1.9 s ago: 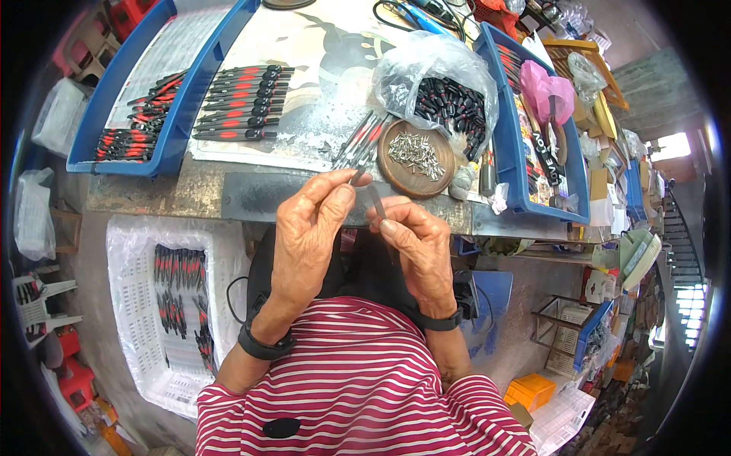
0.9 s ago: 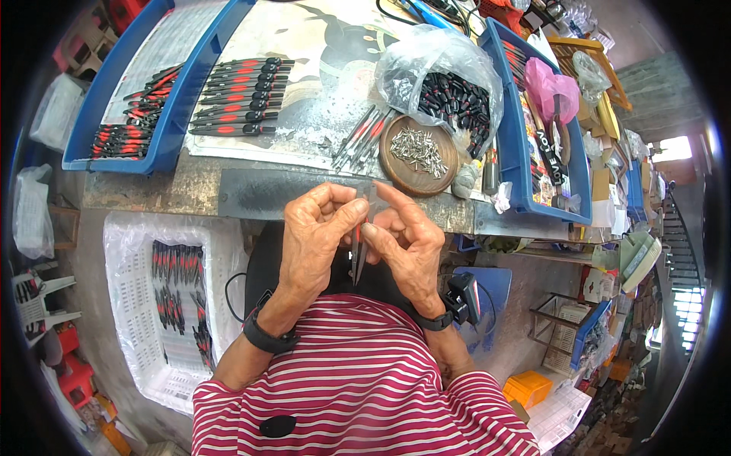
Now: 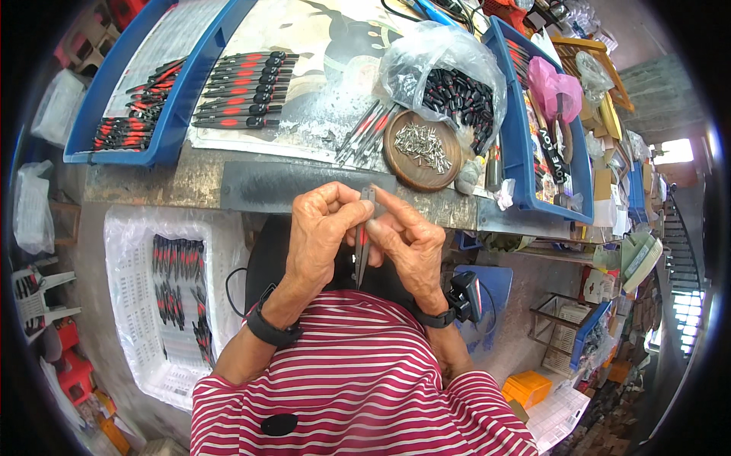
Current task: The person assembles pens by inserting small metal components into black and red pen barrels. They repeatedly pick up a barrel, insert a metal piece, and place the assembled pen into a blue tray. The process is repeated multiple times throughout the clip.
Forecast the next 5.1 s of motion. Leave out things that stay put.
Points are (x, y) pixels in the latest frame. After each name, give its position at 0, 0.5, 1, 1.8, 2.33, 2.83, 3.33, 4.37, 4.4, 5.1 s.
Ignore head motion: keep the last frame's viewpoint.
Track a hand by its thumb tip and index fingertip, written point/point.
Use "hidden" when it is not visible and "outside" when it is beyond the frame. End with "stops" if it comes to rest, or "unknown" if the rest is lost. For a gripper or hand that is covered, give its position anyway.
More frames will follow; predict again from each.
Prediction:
black and red pen barrel: (360, 239) (374, 255) (398, 244) (386, 244) (376, 227) (391, 204) (384, 202) (375, 197) (374, 198) (370, 201)
black and red pen barrel: (365, 242) (380, 257) (403, 246) (390, 246) (380, 228) hidden hidden hidden hidden hidden
black plastic pen cap: hidden hidden hidden hidden hidden hidden hidden (453, 141) (448, 147) (408, 192)
left hand: (366, 203)/(366, 207) (387, 221)/(385, 233) (408, 241)/(400, 243) (409, 223)/(404, 223) (406, 221)/(403, 214) (393, 210)/(391, 197) (385, 210)/(381, 197) (377, 205)/(375, 190) (377, 204)/(375, 189) (372, 207)/(367, 197)
right hand: (371, 224)/(372, 189) (404, 209)/(388, 198) (429, 194)/(405, 189) (420, 201)/(407, 193) (411, 209)/(404, 202) (448, 160)/(440, 159) (447, 115)/(449, 107) (455, 143)/(453, 133) (449, 151)/(447, 140) (416, 192)/(408, 177)

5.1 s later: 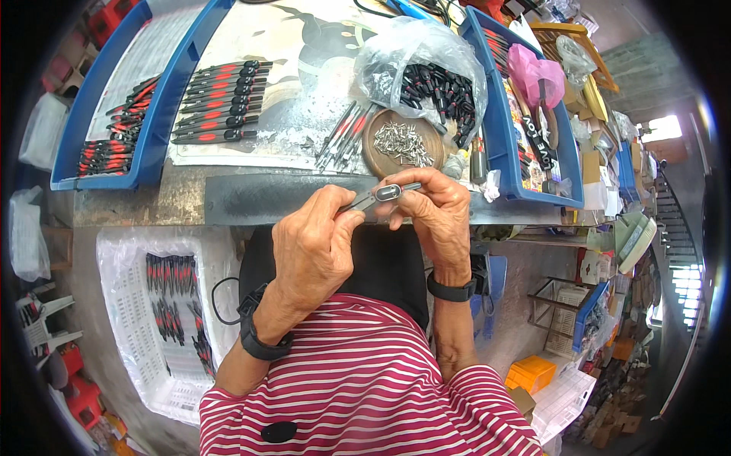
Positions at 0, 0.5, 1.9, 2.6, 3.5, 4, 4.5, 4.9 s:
black and red pen barrel: (352, 206) (352, 210) (348, 229) (334, 282) (333, 294) (334, 294) (338, 290) (351, 244)
black plastic pen cap: (391, 193) (389, 195) (377, 222) (360, 281) (359, 294) (362, 293) (364, 292) (379, 241)
left hand: (355, 212)/(349, 202) (356, 218)/(350, 205) (359, 236)/(352, 226) (351, 289)/(350, 275) (353, 299)/(348, 290) (359, 300)/(353, 291) (358, 298)/(354, 291) (362, 251)/(373, 231)
right hand: (399, 193)/(389, 178) (398, 194)/(389, 178) (385, 220)/(377, 207) (361, 288)/(365, 274) (367, 301)/(370, 294) (368, 297)/(373, 293) (369, 294)/(371, 290) (384, 245)/(381, 234)

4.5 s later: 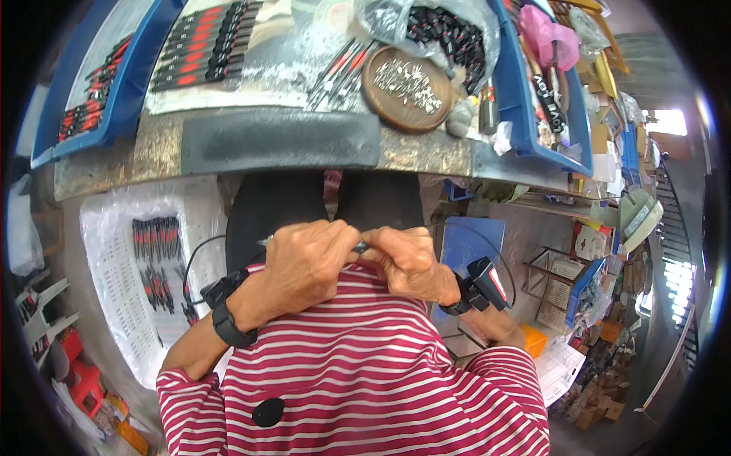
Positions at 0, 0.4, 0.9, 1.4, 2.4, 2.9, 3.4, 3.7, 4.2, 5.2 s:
black and red pen barrel: (331, 245) (347, 191) (354, 152) (351, 141) (349, 150) (348, 150) (340, 156) (345, 165) (333, 193) (334, 209)
black plastic pen cap: (361, 247) (379, 188) (375, 144) (378, 123) (375, 130) (374, 131) (368, 142) (368, 159) (378, 191) (379, 210)
left hand: (353, 254)/(349, 246) (360, 199)/(372, 175) (366, 157)/(366, 136) (362, 148)/(364, 127) (363, 148)/(360, 124) (356, 151)/(357, 130) (351, 156)/(354, 141) (343, 176)/(348, 154) (357, 204)/(369, 178) (364, 219)/(365, 201)
right hand: (366, 249)/(368, 245) (384, 193)/(381, 180) (411, 107)/(414, 104) (412, 106)/(415, 101) (387, 133)/(391, 137) (378, 136)/(387, 152) (379, 145)/(379, 119) (375, 160)/(373, 144) (377, 206)/(380, 172) (381, 227)/(377, 193)

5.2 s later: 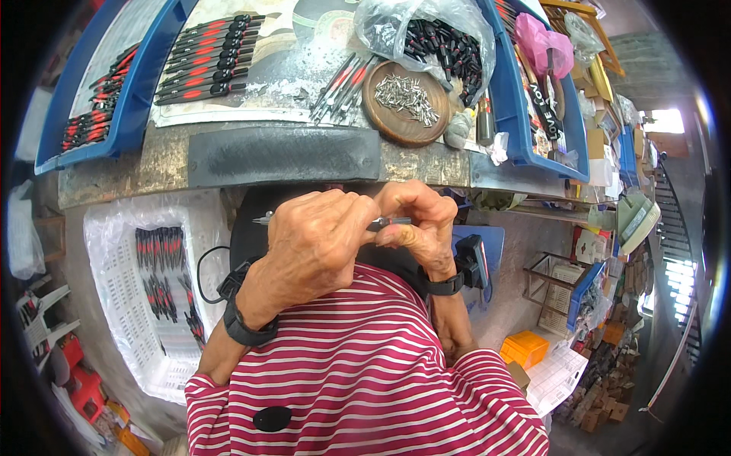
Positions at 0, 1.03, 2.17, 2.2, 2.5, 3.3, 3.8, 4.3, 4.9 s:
black and red pen barrel: (337, 222) (322, 208) (318, 213) (318, 213) (319, 212) (343, 199) (343, 202) stops
black plastic pen cap: (380, 222) (362, 197) (359, 198) (359, 198) (358, 193) (363, 190) (365, 194) stops
left hand: (366, 231)/(367, 214) (354, 205)/(353, 195) (353, 212)/(347, 202) (352, 211)/(347, 202) (355, 207)/(347, 201) (357, 198)/(352, 181) (363, 202)/(356, 183) (363, 209)/(362, 189) (357, 208)/(359, 185)
right hand: (383, 239)/(379, 206) (374, 193)/(367, 190) (365, 193)/(367, 197) (365, 193)/(366, 196) (366, 186)/(366, 191) (378, 183)/(367, 173) (383, 188)/(375, 179) (385, 191)/(378, 180) (384, 191)/(372, 178)

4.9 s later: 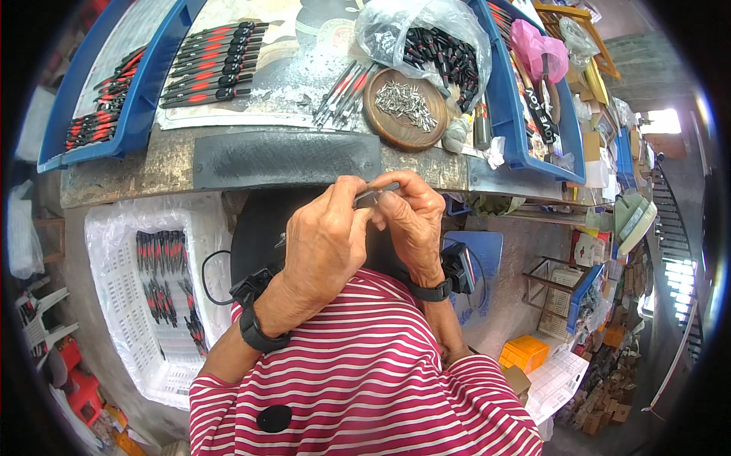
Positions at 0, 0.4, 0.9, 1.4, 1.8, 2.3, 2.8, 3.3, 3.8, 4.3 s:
black and red pen barrel: (349, 205) (354, 201) (353, 202) (351, 213) (353, 226) (353, 225) (348, 225) (347, 221) (347, 197) (345, 193)
black plastic pen cap: (370, 197) (373, 193) (373, 192) (378, 198) (376, 208) (375, 206) (373, 205) (369, 201) (369, 179) (365, 175)
left hand: (358, 210)/(360, 188) (360, 209)/(363, 188) (365, 204)/(364, 193) (372, 202)/(367, 203) (373, 195)/(373, 203) (369, 192)/(371, 201) (366, 190)/(369, 202) (364, 189)/(367, 200) (359, 182)/(361, 185) (350, 188)/(354, 182)
right hand: (385, 193)/(373, 181) (391, 190)/(379, 176) (389, 189)/(377, 176) (398, 191)/(378, 186) (395, 190)/(379, 190) (393, 188)/(378, 191) (392, 187)/(375, 187) (385, 184)/(370, 184) (428, 128)/(428, 123) (421, 125)/(423, 122)

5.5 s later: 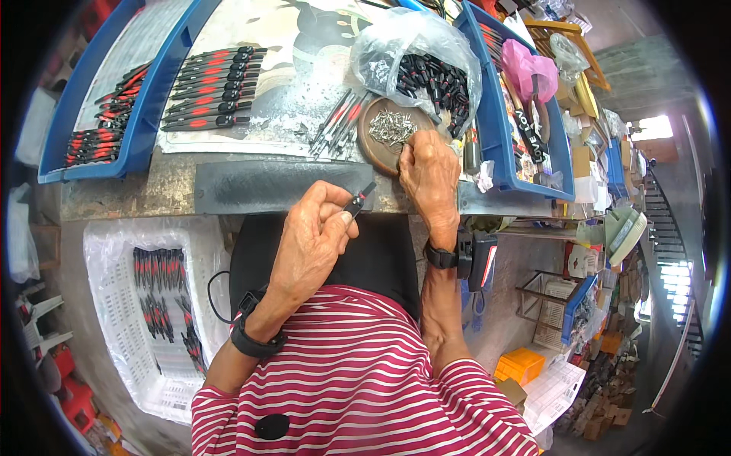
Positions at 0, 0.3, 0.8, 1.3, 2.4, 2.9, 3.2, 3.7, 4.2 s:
black and red pen barrel: (342, 219) (340, 215) (345, 209) (344, 209) (348, 229) (342, 246) stops
black plastic pen cap: (359, 201) (356, 198) (360, 192) (358, 193) (365, 209) (364, 228) stops
small metal screw: hidden (406, 151) (409, 148) (364, 194) hidden hidden hidden hidden hidden
left hand: (346, 214)/(350, 204) (345, 209)/(348, 200) (349, 204)/(352, 193) (349, 204)/(353, 193) (358, 208)/(359, 211) (358, 214)/(354, 222) (359, 214)/(355, 223) (364, 220)/(356, 229) (361, 219)/(355, 229)
right hand: (411, 144)/(414, 145) (416, 147)/(418, 149) (413, 149)/(412, 148) (373, 191)/(372, 186) (377, 195)/(365, 197) (380, 202)/(362, 214) (378, 200)/(366, 214) (385, 203)/(371, 215) (380, 208)/(367, 218)

